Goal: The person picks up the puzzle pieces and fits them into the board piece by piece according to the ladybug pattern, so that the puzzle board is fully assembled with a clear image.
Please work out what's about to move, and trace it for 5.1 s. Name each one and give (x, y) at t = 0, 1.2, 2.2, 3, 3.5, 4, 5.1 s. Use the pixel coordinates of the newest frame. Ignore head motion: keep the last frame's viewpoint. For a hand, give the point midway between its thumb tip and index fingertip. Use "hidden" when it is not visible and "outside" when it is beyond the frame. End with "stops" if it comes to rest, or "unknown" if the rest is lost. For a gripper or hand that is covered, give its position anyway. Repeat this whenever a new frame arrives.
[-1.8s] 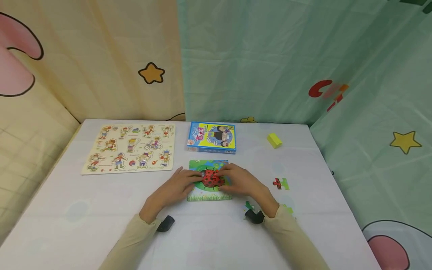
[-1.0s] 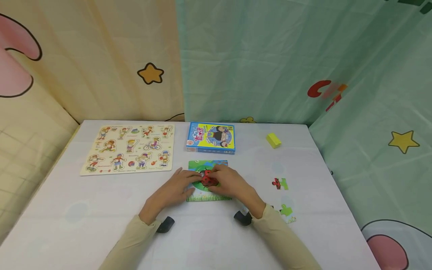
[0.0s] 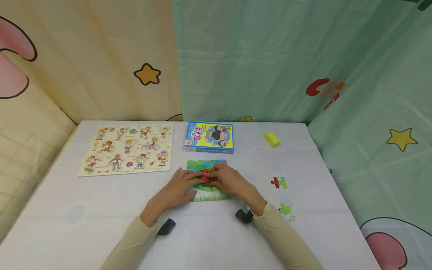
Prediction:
red and green puzzle piece: (279, 182) hidden (278, 182) (273, 180) (252, 176) (233, 178) (220, 180)
right hand: (206, 182) (253, 179) (282, 183) (276, 182) (255, 180) (235, 181) (221, 182)

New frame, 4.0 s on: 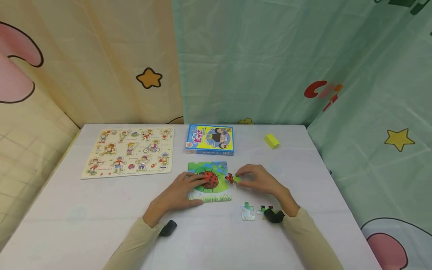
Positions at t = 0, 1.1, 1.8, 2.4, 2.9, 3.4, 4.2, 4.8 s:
red and green puzzle piece: (233, 178) (220, 181) stops
left hand: (204, 193) (209, 193) (209, 191) (210, 185) (210, 185) (210, 185) (205, 184) (197, 191)
right hand: (235, 182) (222, 183) (222, 183) (222, 183) (222, 183) (221, 183) (223, 182) (224, 180)

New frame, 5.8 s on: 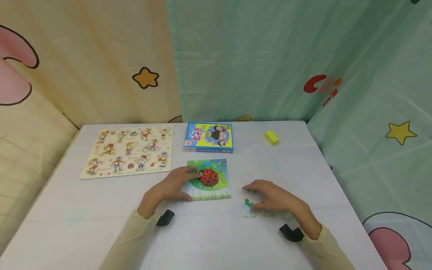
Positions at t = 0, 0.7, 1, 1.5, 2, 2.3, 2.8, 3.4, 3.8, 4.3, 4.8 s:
white puzzle piece with dark green tab: (248, 209) (248, 208) (247, 207) (241, 204) (223, 196) (212, 194) (200, 192) (195, 192) stops
left hand: (194, 189) (190, 189) (189, 190) (190, 191) (190, 191) (190, 191) (189, 191) (187, 195) stops
right hand: (246, 200) (248, 208) (248, 209) (243, 208) (224, 200) (213, 198) (202, 196) (197, 196) stops

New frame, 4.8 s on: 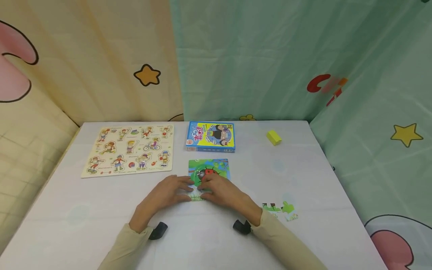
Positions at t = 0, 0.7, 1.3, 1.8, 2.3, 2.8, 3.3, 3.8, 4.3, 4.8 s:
puzzle piece with ladybug legs: (271, 208) (271, 208) (271, 208) (271, 208) (271, 208) (271, 208) (272, 209) (266, 207) (252, 199) (236, 194)
right hand: (198, 195) (198, 193) (197, 193) (209, 192) (244, 201) (262, 211) (266, 212) (261, 209) (247, 202) (231, 196)

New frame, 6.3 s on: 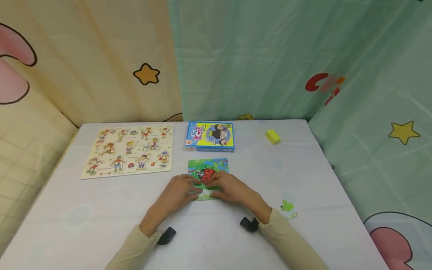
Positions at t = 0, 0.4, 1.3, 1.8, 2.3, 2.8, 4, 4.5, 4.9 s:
lime green and white puzzle piece: (289, 209) (289, 209) (289, 209) (289, 209) (289, 209) (289, 209) (289, 209) (290, 210) (277, 203)
right hand: (207, 193) (209, 193) (210, 193) (211, 192) (212, 194) (231, 192) (287, 213) (287, 211) (277, 206)

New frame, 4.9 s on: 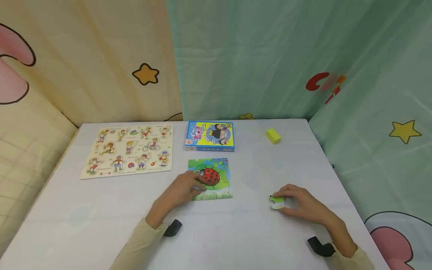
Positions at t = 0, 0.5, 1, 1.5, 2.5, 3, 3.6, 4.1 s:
lime green and white puzzle piece: (277, 202) (255, 193) (236, 187) (225, 188) stops
left hand: (202, 194) (202, 195) (204, 194) (207, 193) (212, 195) (213, 197) (213, 197) (207, 190)
right hand: (277, 205) (255, 197) (235, 193) (224, 193) (222, 192) (222, 193) (224, 190) (220, 185)

